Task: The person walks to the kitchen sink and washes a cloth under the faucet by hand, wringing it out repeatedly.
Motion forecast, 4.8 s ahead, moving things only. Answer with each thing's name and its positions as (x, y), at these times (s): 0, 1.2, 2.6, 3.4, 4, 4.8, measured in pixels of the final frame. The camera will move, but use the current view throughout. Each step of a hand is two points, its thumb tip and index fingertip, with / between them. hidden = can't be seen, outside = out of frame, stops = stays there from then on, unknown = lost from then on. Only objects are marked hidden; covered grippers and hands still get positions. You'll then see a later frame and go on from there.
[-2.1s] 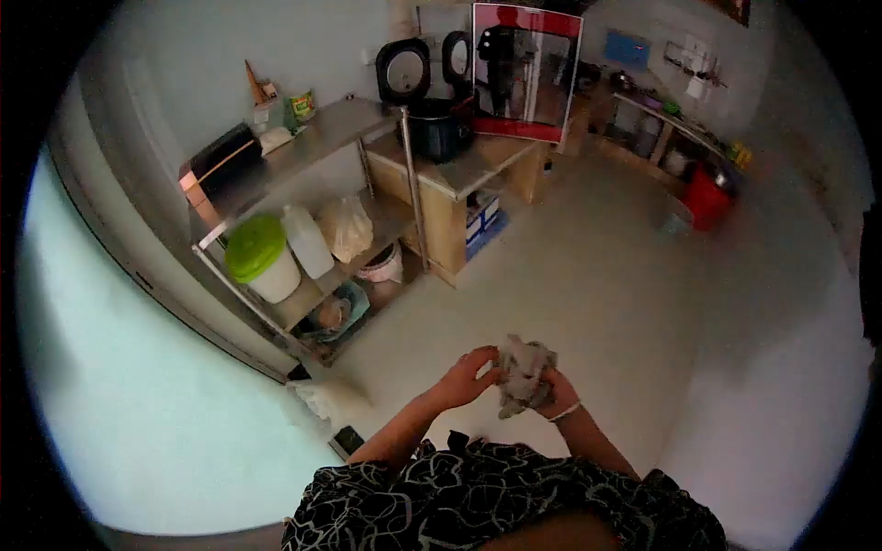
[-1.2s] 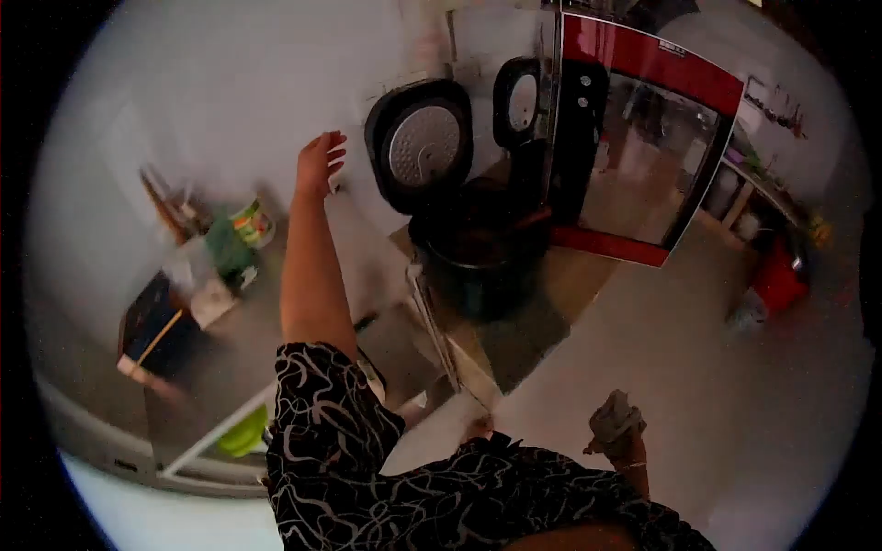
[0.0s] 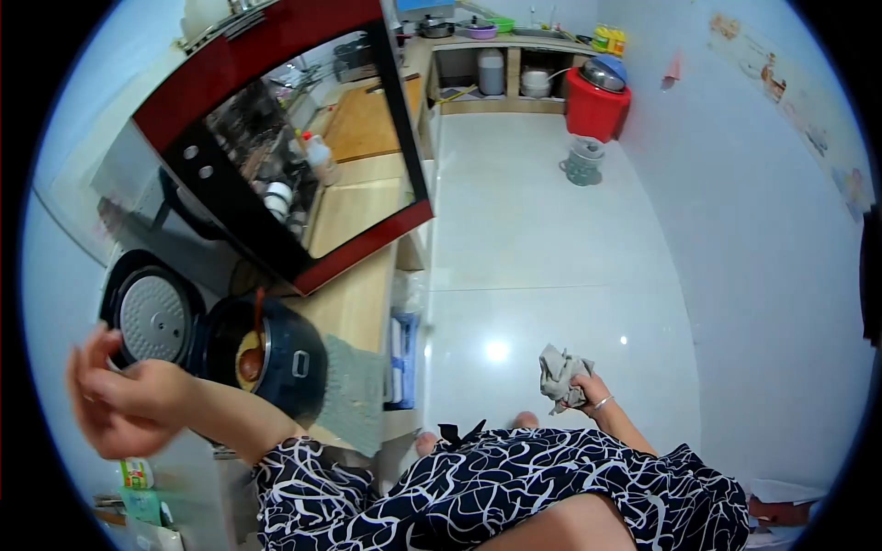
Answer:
gray cloth: (562, 376) (606, 144) (557, 36) (536, 23) stops
left hand: (89, 376)/(81, 342) (548, 100)/(544, 98) (526, 28)/(524, 29) stops
right hand: (573, 382)/(569, 368) (610, 142)/(611, 142) (558, 35)/(562, 36) (537, 19)/(539, 20) stops

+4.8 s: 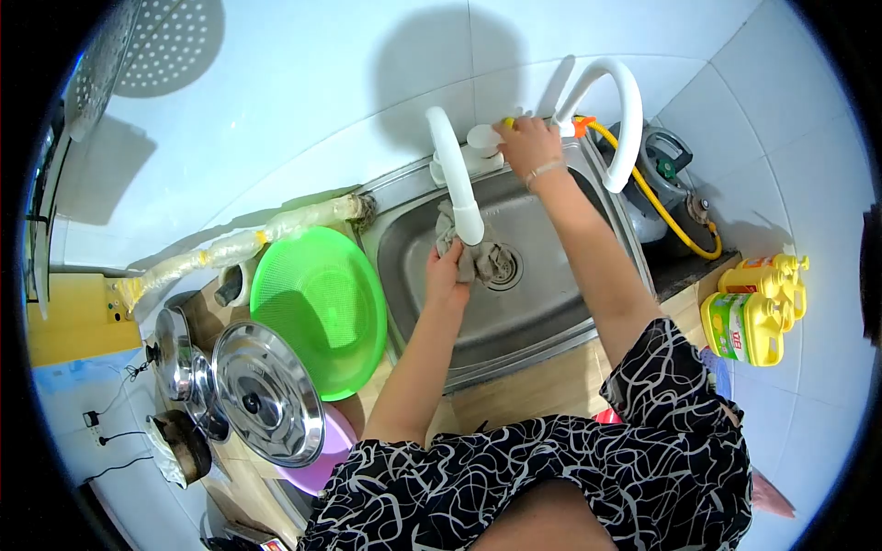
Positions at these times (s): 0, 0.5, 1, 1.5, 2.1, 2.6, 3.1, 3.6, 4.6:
gray cloth: (467, 252) (459, 256) (463, 271) (482, 273) (471, 264) (469, 252) (465, 256) (470, 258) (473, 269)
left hand: (457, 249)/(448, 233) (454, 249)/(457, 241) (439, 251)/(453, 253) (456, 248)/(473, 249) (455, 230)/(470, 229) (451, 216)/(471, 216) (449, 222)/(468, 221) (456, 229)/(467, 228) (457, 249)/(469, 246)
right hand: (494, 149)/(495, 130) (464, 244)/(475, 236) (463, 250)/(475, 246) (473, 243)/(483, 250) (469, 228)/(480, 235) (461, 268)/(471, 247) (462, 251)/(469, 235) (481, 207)/(470, 224) (474, 241)/(481, 256)

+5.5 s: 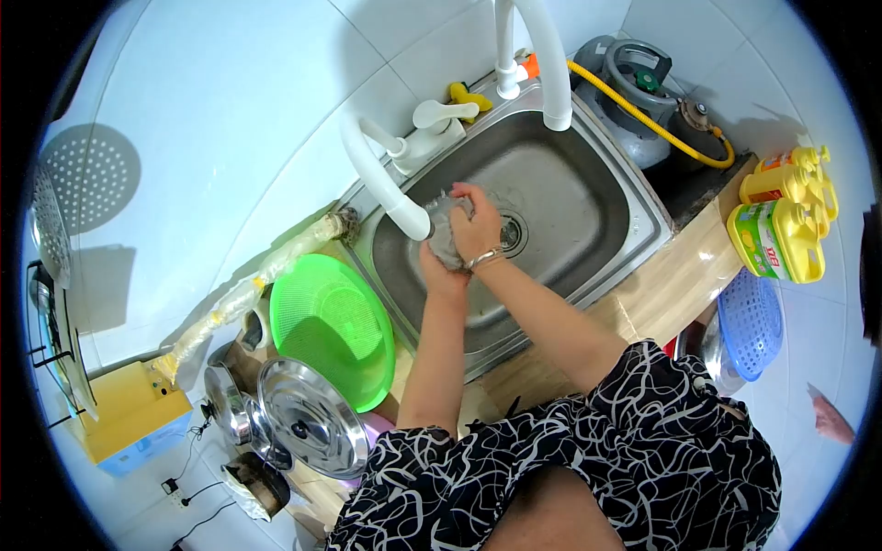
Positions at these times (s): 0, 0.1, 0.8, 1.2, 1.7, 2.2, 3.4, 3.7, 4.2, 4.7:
gray cloth: (445, 230) (440, 237) (439, 235) (449, 238) (465, 248) (452, 257) (465, 257) (450, 244) (445, 255) (442, 247)
left hand: (427, 229)/(443, 215) (419, 215)/(440, 203) (434, 204)/(448, 201) (441, 212)/(450, 210) (430, 229)/(442, 226) (407, 231)/(441, 228) (430, 231)/(454, 226) (420, 231)/(437, 213) (430, 218)/(437, 208) (432, 211)/(451, 209)
right hand: (452, 205)/(460, 190) (435, 240)/(438, 215) (429, 232)/(433, 223) (447, 191)/(448, 209) (441, 229)/(459, 204) (453, 209)/(452, 216) (451, 217)/(465, 212) (453, 204)/(461, 199) (437, 265)/(438, 235) (430, 248)/(430, 235)

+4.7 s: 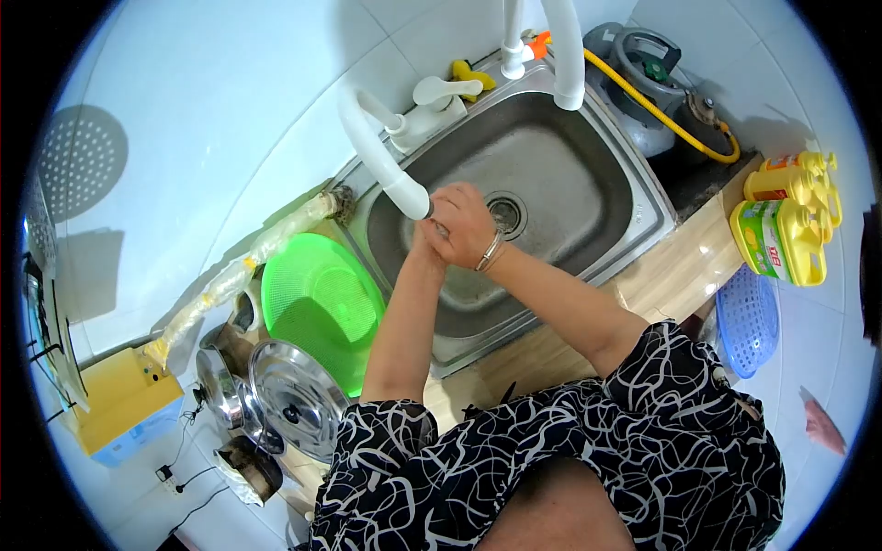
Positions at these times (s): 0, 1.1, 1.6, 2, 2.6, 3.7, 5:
gray cloth: (440, 227) (445, 240) (460, 242) (443, 225) (444, 239) (467, 224) (447, 224)
left hand: (430, 190)/(450, 189) (428, 227)/(445, 227) (435, 215)/(458, 209) (413, 219)/(432, 202) (433, 190)/(454, 189) (432, 209)/(428, 210) (426, 210)/(441, 198)
right hand: (428, 228)/(429, 215) (437, 228)/(437, 207) (444, 201)/(463, 196) (452, 181)/(455, 181) (455, 264)/(438, 246) (458, 189)/(471, 183) (453, 197)/(459, 176)

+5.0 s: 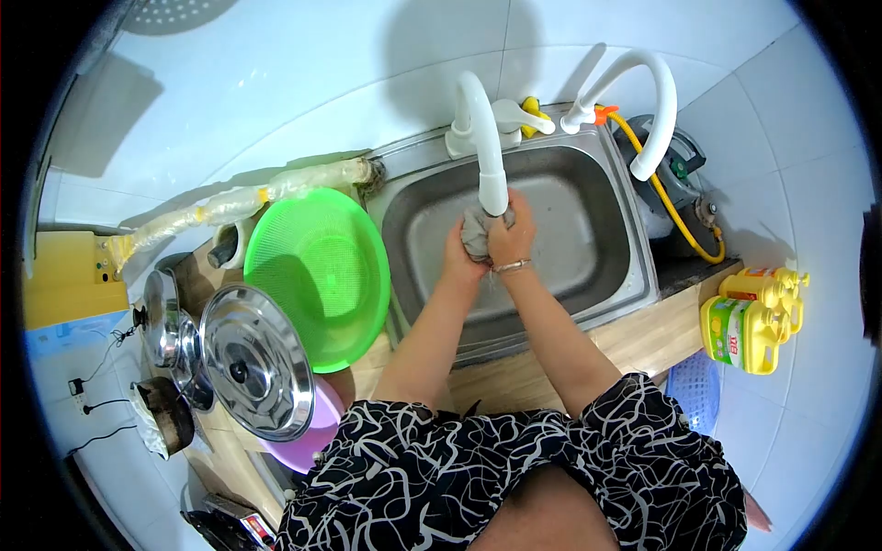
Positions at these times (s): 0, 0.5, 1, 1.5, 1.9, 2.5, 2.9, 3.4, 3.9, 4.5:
gray cloth: (478, 233) (485, 245) (491, 227) (493, 238) (479, 247) (482, 254) (492, 248) (475, 246) (484, 263) (483, 237)
left hand: (462, 214)/(480, 208) (486, 202)/(501, 212) (481, 198)/(496, 202) (466, 213)/(467, 220) (447, 230)/(441, 233) (476, 246)/(476, 237) (488, 234)/(489, 244) (439, 212)/(454, 224) (468, 236)/(478, 242) (459, 222)/(478, 212)
right hand: (496, 211)/(506, 195) (476, 268)/(471, 247) (474, 219)/(482, 206) (512, 188)/(505, 207) (474, 219)/(485, 214) (485, 218)/(494, 211) (493, 210)/(497, 214) (479, 227)/(484, 215) (477, 234)/(493, 226) (505, 205)/(504, 204)

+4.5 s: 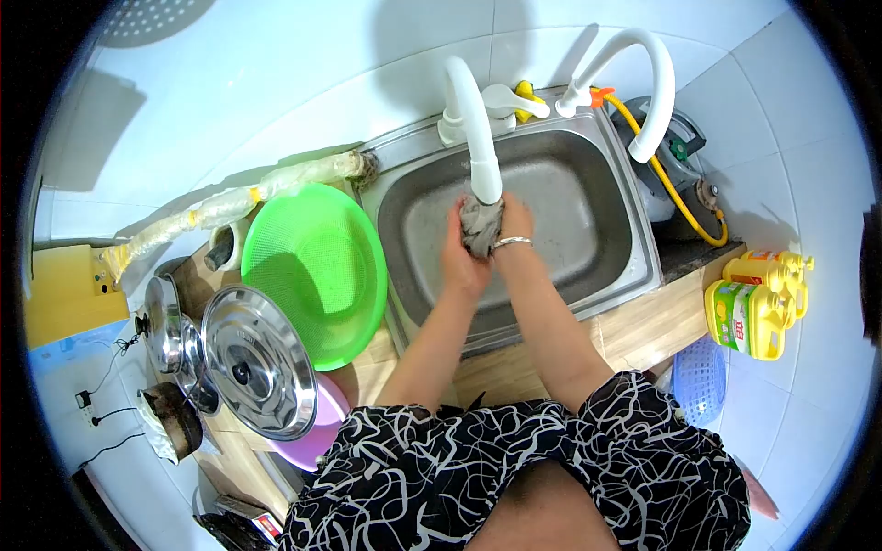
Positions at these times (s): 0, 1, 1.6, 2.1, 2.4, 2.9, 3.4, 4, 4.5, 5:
left hand: (453, 211)/(473, 201) (467, 195)/(486, 194) (459, 205)/(456, 202) (459, 222)/(476, 218) (466, 211)/(486, 211) (457, 202)/(475, 195) (473, 194)/(489, 198) (467, 203)/(482, 208) (449, 206)/(448, 199) (458, 221)/(477, 227)
right hand: (501, 193)/(500, 192) (455, 221)/(469, 204) (485, 203)/(506, 197) (467, 218)/(485, 212) (483, 198)/(486, 204) (474, 202)/(491, 186) (461, 241)/(467, 224) (470, 191)/(473, 204) (489, 236)/(492, 234) (436, 261)/(448, 260)

